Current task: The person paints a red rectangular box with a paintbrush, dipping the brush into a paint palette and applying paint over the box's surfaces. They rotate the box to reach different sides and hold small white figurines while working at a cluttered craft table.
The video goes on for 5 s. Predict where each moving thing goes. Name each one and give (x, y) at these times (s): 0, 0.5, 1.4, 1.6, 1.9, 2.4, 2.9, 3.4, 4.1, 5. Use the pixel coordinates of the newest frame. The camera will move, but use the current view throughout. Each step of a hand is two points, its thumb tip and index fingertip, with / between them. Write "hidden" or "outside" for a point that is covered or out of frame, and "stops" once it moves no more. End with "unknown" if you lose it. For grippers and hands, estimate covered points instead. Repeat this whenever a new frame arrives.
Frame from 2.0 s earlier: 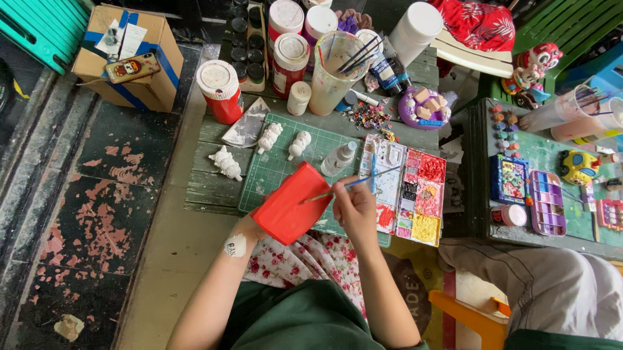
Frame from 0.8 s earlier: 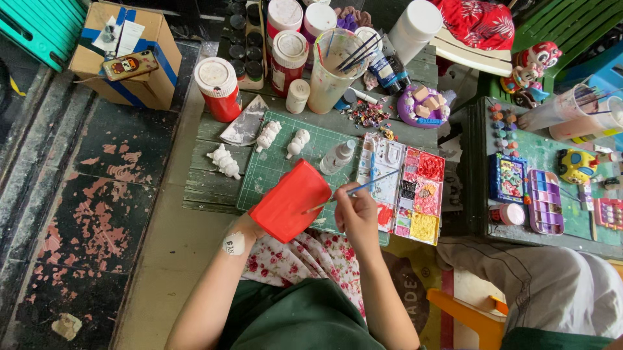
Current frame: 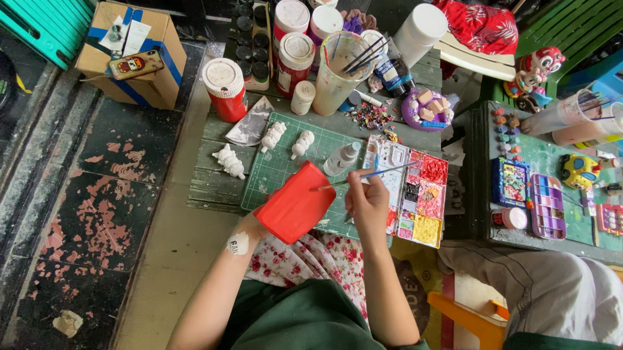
red box with white ornament: (296, 203) (297, 202) (268, 191) (252, 189) (266, 205) (279, 199) (292, 203) (300, 205) (293, 206) (260, 207)
blue-handled paintbrush: (364, 176) (364, 180) (436, 222) (443, 233) (432, 232) (430, 233) (430, 240) (377, 230) (354, 226) (415, 241)
left hand: (303, 205)/(315, 195) (303, 205)/(312, 193) (269, 197)/(277, 182) (250, 193)/(259, 188) (250, 188)/(243, 181) (268, 179)/(260, 175) (289, 183)/(284, 177) (297, 187)/(286, 187) (283, 191)/(270, 189) (246, 192)/(236, 183)
right hand: (349, 176)/(346, 180) (349, 182)/(346, 185) (432, 218)/(424, 223) (441, 228)/(434, 231) (430, 227)/(423, 231) (426, 227)/(420, 231) (425, 235)/(419, 239) (362, 227)/(364, 226) (348, 222)/(348, 221) (410, 236)/(410, 235)

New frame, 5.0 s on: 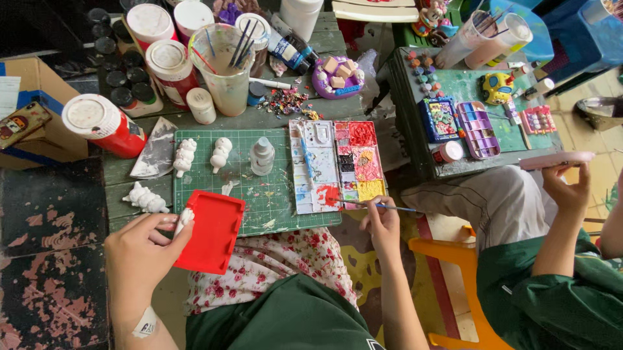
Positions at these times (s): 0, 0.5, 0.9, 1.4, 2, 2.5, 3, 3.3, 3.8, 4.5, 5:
red box with white ornament: (209, 231) (216, 229) (221, 228) (221, 227) (219, 235) (221, 234) (225, 231) (231, 229) (226, 224) (242, 210) (249, 216)
blue-handled paintbrush: (377, 205) (369, 221) (363, 219) (365, 215) (266, 47) (277, 43) (377, 197) (368, 203) (368, 209) (362, 204) (287, 214)
left hand: (187, 223)/(173, 218) (195, 219)/(181, 215) (201, 218)/(189, 213) (201, 219)/(189, 214) (201, 226)/(190, 223) (202, 224)/(191, 221) (205, 222)/(195, 215) (211, 220)/(200, 214) (206, 215)/(192, 211) (224, 200)/(215, 206) (233, 207)/(224, 211)
right hand: (370, 202)/(371, 201) (359, 219)/(361, 217) (357, 219)/(357, 215) (364, 212)/(365, 210) (255, 62)/(263, 54) (272, 47)/(278, 43) (375, 192)/(371, 193) (369, 202)/(368, 202) (367, 209)/(364, 206) (357, 203)/(354, 203) (283, 214)/(281, 214)

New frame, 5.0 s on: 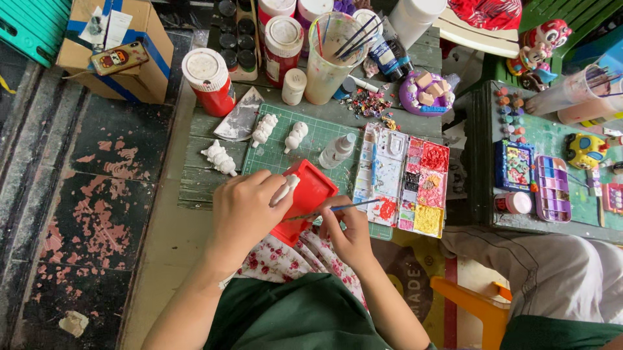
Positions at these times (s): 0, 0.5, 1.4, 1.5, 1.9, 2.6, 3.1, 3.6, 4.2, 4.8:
red box with white ornament: (302, 201) (303, 205) (304, 205) (305, 205) (303, 206) (300, 205) (302, 206) (286, 198) (282, 200) (281, 198)
blue-handled paintbrush: (331, 210) (344, 200) (338, 217) (341, 212) (360, 204) (351, 204) (338, 215) (427, 215) (364, 242) (351, 256)
left hand: (290, 187)/(281, 189) (293, 188)/(282, 194) (294, 189)/(283, 194) (296, 189)/(284, 194) (295, 188)/(283, 193) (293, 187)/(281, 193) (293, 189)/(281, 194) (276, 178)/(262, 184) (267, 179)/(254, 185) (265, 178)/(251, 183)
right hand: (328, 209)/(325, 208) (341, 202)/(338, 202) (340, 212)/(336, 212) (342, 212)/(338, 212) (349, 209)/(345, 211) (342, 208)/(338, 209) (342, 210)/(339, 211) (430, 213)/(426, 212) (361, 241)/(363, 238) (340, 249)/(347, 245)

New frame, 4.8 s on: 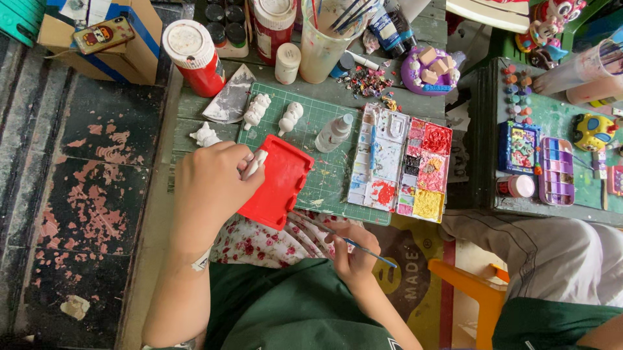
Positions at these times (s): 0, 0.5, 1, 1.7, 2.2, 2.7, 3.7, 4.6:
red box with white ornament: (275, 183) (276, 184) (276, 184) (272, 182) (284, 175) (303, 183) (307, 213) (303, 212)
blue-handled paintbrush: (349, 241) (348, 241) (351, 237) (418, 214) (430, 225) (372, 235) (397, 231) (405, 211)
left hand: (259, 163)/(244, 167) (258, 165)/(244, 169) (259, 165)/(245, 169) (247, 168)/(240, 160) (257, 166)/(251, 159) (275, 175)/(270, 170) (288, 191)/(280, 184) (285, 190)/(277, 183)
right hand: (338, 234)/(345, 230) (340, 235)/(345, 231) (344, 231)/(348, 227) (418, 211)/(419, 212) (426, 217)/(426, 218) (371, 230)/(375, 227) (404, 224)/(401, 224) (410, 205)/(405, 206)

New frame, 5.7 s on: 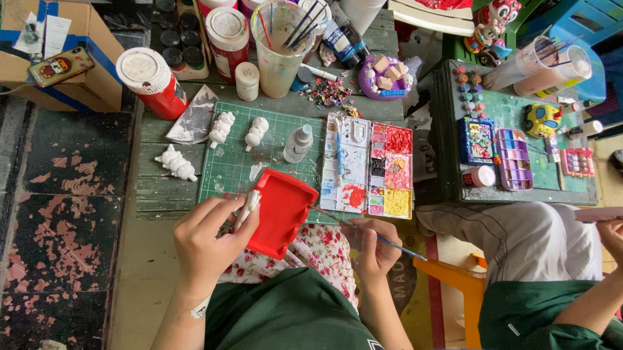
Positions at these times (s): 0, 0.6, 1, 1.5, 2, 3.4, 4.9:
red box with white ornament: (278, 213) (275, 205) (274, 200) (278, 203) (274, 206) (278, 218) (272, 224)
blue-handled paintbrush: (368, 232) (360, 234) (362, 223) (336, 222) (366, 221) (372, 219) (370, 240)
left hand: (252, 203)/(241, 199) (253, 208)/(247, 202) (259, 207)/(255, 199) (262, 206)/(261, 206) (259, 204)/(256, 209) (256, 202)/(250, 191) (250, 205)/(246, 190)
right hand: (373, 231)/(368, 227) (364, 226)/(361, 223) (359, 213)/(355, 213) (327, 210)/(330, 211) (360, 207)/(357, 209) (379, 217)/(370, 214) (377, 238)/(362, 229)

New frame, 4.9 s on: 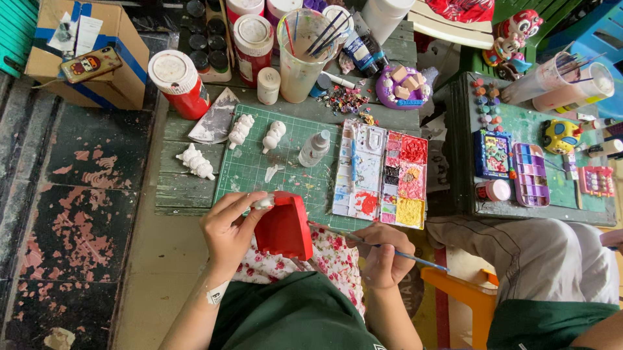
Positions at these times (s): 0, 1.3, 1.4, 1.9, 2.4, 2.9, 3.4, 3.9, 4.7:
red box with white ornament: (283, 226) (278, 228) (278, 233) (277, 238) (278, 235) (283, 235) (285, 235) (286, 236) (274, 226)
blue-handled paintbrush: (380, 247) (387, 228) (372, 218) (353, 192) (348, 211) (360, 200) (366, 196) (370, 193) (418, 212)
left hand: (263, 206)/(260, 190) (261, 206)/(260, 191) (262, 207)/(263, 193) (265, 210)/(269, 197) (266, 210)/(271, 195) (272, 209)/(276, 194) (274, 209)/(278, 195) (274, 211)/(280, 195) (259, 207)/(265, 193)
right hand: (387, 245)/(372, 236) (397, 221)/(378, 225) (389, 209)/(373, 217) (370, 179)/(356, 189) (355, 197)/(345, 210) (370, 190)/(356, 200) (377, 186)/(361, 198) (381, 184)/(365, 194) (414, 204)/(406, 205)

